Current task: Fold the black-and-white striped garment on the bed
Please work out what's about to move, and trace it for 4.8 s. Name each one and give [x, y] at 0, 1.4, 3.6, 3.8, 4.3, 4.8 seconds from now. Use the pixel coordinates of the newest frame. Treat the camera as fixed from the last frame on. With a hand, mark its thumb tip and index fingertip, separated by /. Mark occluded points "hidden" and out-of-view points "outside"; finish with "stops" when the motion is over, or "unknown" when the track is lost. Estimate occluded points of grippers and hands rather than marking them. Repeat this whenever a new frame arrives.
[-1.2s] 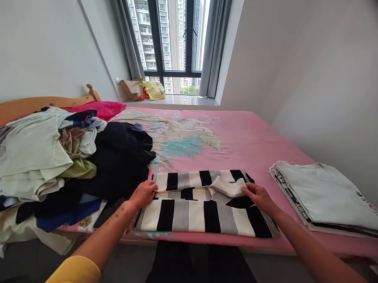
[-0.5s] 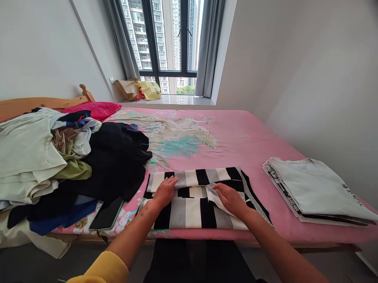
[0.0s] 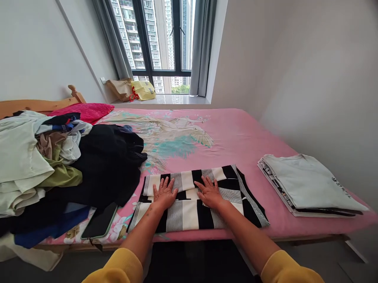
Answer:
black-and-white striped garment: [194, 200] [196, 205] [190, 200] [190, 199] [235, 196] [231, 194]
left hand: [177, 189]/[174, 179] [145, 191]/[140, 190] [149, 187]/[146, 193] [152, 187]/[149, 193] [233, 174]/[224, 165] [242, 178]/[236, 170]
right hand: [199, 193]/[196, 182] [218, 175]/[223, 170] [270, 198]/[268, 191] [271, 198]/[269, 191] [275, 198]/[271, 192] [275, 198]/[272, 192]

